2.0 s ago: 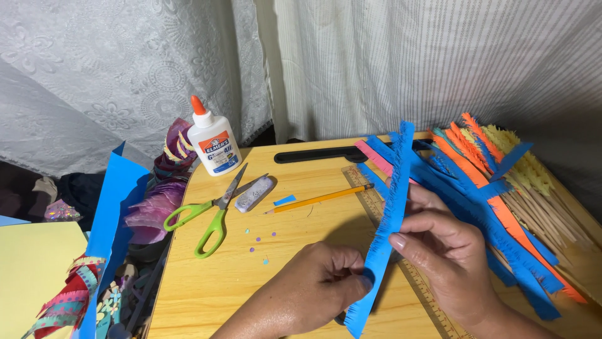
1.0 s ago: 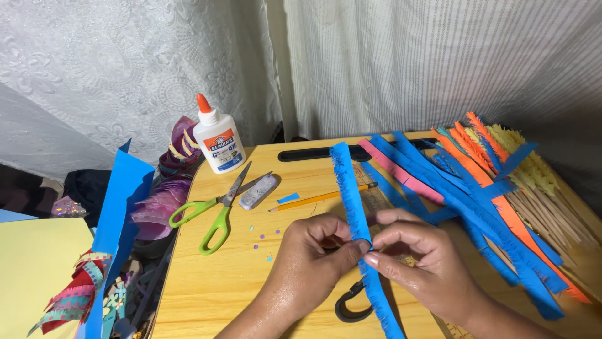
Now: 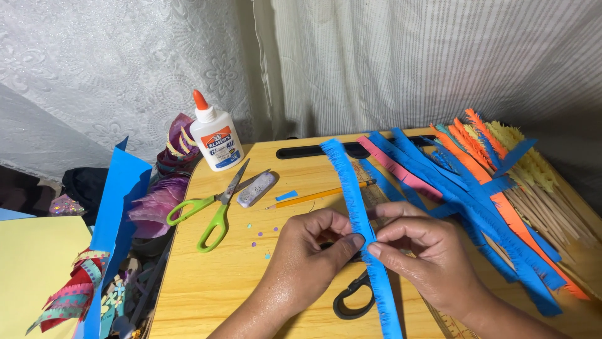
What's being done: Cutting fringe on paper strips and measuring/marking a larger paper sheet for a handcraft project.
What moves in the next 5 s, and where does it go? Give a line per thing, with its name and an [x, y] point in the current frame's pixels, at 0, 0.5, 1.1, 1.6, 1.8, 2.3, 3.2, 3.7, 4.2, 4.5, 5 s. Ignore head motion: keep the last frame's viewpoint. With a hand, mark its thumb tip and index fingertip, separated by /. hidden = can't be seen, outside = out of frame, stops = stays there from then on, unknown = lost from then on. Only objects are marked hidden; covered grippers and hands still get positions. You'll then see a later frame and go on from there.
blue fringed paper strip: [365, 239] [368, 236] [367, 235] [371, 237] [373, 233] [381, 221] [432, 169] [475, 165] hidden hidden hidden
blue fringed paper strip: [363, 237] [365, 236] [364, 237] [358, 233] [353, 233] [325, 229] [248, 189] [268, 195] [315, 203] [335, 213] [357, 221]
left hand: [364, 236]/[359, 241] [361, 240]/[362, 237] [380, 248]/[357, 255] [353, 228]/[349, 239] [345, 225]/[344, 235] [313, 221]/[315, 222] [232, 172]/[238, 177] [255, 171]/[257, 179] [307, 197]/[302, 196] [332, 211]/[325, 213] [357, 231]/[354, 227]
right hand: [373, 251]/[374, 246] [378, 246]/[372, 257] [369, 253]/[369, 256] [375, 239]/[374, 237] [376, 232]/[376, 232] [386, 218]/[388, 220] [441, 173]/[438, 165] [476, 160]/[474, 149] [441, 167]/[440, 155] [369, 244]/[355, 229] [370, 243]/[358, 222]

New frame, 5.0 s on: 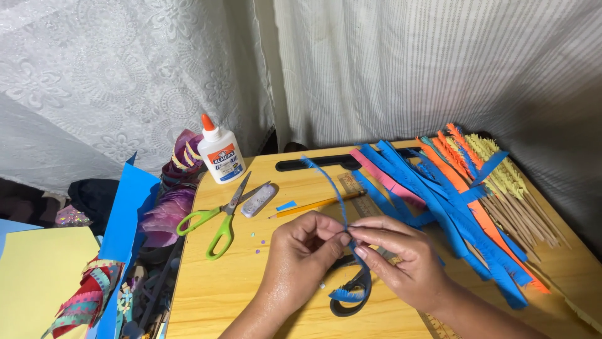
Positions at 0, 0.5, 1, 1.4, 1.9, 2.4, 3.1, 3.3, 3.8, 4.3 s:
blue fringed paper strip: [348, 231] [367, 254] [467, 217] hidden hidden hidden hidden hidden hidden hidden
large blue paper sheet: [125, 226] [125, 226] [125, 226] [125, 226] [125, 226] [125, 226] [125, 226] [125, 226] [112, 228] [10, 193]
left hand: [348, 239]/[346, 236] [360, 255]/[369, 238] [340, 244]/[350, 230] [288, 208]/[291, 200] [268, 199]/[268, 192] [295, 217]/[299, 214] [162, 187]/[124, 171] [109, 208]/[70, 194] [121, 250]/[131, 241] [31, 231]/outside
right hand: [360, 249]/[349, 231] [365, 233]/[364, 232] [446, 170]/[446, 158] [425, 176]/[423, 164] [366, 229]/[356, 223] [361, 240]/[352, 232] [351, 247]/[341, 237] [356, 247]/[347, 238] stops

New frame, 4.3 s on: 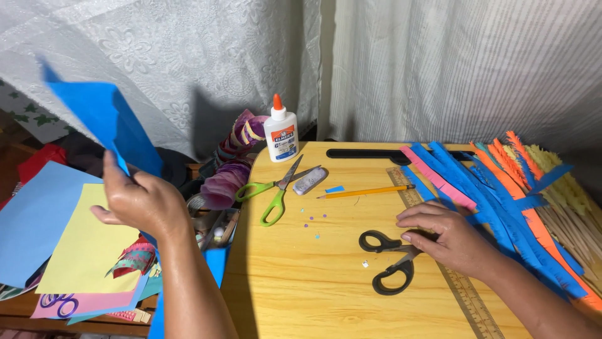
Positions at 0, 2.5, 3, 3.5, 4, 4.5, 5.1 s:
large blue paper sheet: [120, 141] [363, 244] [363, 250] [349, 242] [343, 248] [323, 258] [256, 292]
right hand: [404, 237]/[395, 226] [455, 188]/[444, 160] [459, 194]/[450, 163] [459, 202]/[452, 172] [453, 207]/[452, 189] [436, 220]/[436, 199] [397, 288]/[386, 283]

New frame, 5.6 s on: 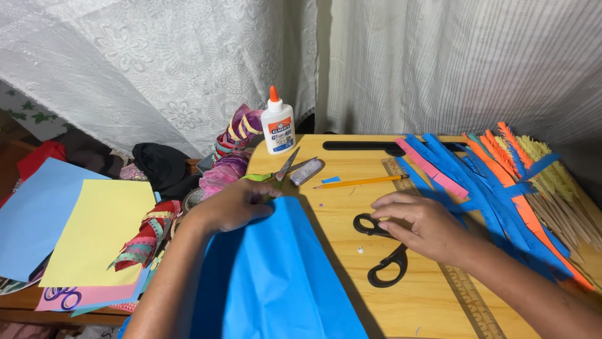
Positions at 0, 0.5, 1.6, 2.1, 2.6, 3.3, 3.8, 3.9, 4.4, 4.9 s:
large blue paper sheet: [263, 282] [292, 280] [282, 266] [301, 265] [303, 265] [295, 271] [312, 249] [313, 247] [305, 241] [306, 236]
black-handled scissors: [398, 243] [402, 241] [435, 217] [313, 135] [280, 173] [279, 175] [279, 175] hidden hidden hidden
yellow pencil: [361, 182] [362, 182] [453, 230] [322, 137] [281, 157] [222, 204] [268, 75] [289, 107] [351, 202] [352, 200]
left hand: [274, 208]/[287, 198] [322, 205]/[328, 199] [441, 233]/[418, 224] [309, 147]/[301, 140] [264, 171]/[257, 162] [222, 231]/[211, 238] [288, 115]/[265, 144] [322, 131]/[300, 153] [361, 190]/[358, 178] [361, 188]/[360, 178]
right hand: [384, 222]/[371, 218] outside/[345, 296] [374, 324]/[345, 305] [408, 316]/[359, 285] [404, 334]/[367, 287] [414, 330]/[370, 289] [407, 275]/[372, 253] [405, 270]/[370, 250] [418, 318]/[367, 269] [372, 258]/[361, 218]

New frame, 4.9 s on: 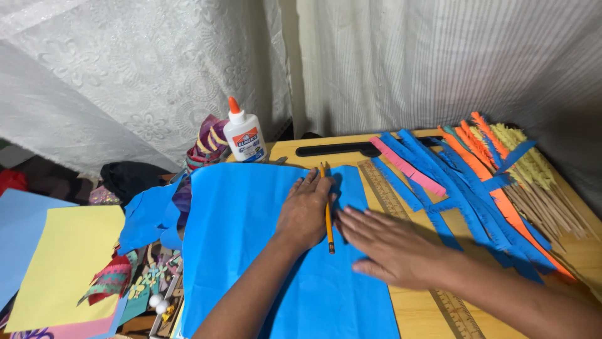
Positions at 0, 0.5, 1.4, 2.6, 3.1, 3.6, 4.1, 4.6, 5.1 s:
yellow pencil: [327, 207] [331, 209] [339, 218] stops
clear plastic ruler: [399, 215] [418, 251] [420, 278] [383, 254] [390, 240] [387, 243] [393, 250] [392, 246] [392, 239]
left hand: [335, 193]/[334, 182] [350, 204]/[338, 185] [359, 219]/[351, 193] stops
right hand: [352, 267]/[338, 224] [381, 208]/[363, 169] outside/[422, 311] [386, 299]/[368, 242] [389, 286]/[372, 233] [392, 281]/[372, 230] [394, 289]/[372, 230] [397, 302]/[373, 230] [398, 306]/[373, 229]

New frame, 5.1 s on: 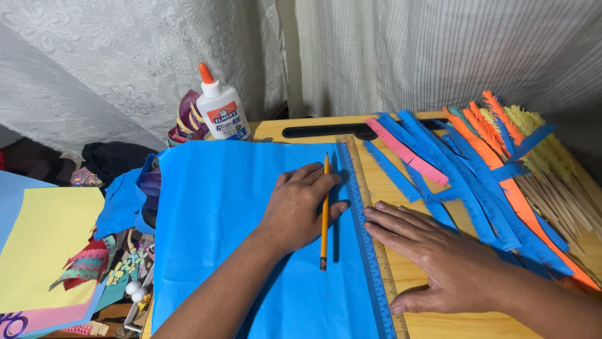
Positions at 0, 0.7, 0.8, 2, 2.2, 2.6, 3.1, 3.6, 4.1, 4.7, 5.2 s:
left hand: [347, 205]/[340, 179] [354, 216]/[351, 189] [354, 216]/[351, 189] [355, 219]/[352, 188] stops
right hand: [387, 312]/[363, 223] [387, 312]/[364, 223] [387, 312]/[364, 223] [390, 317]/[364, 224] [390, 318]/[364, 224] [390, 318]/[365, 224] [392, 323]/[364, 225] stops

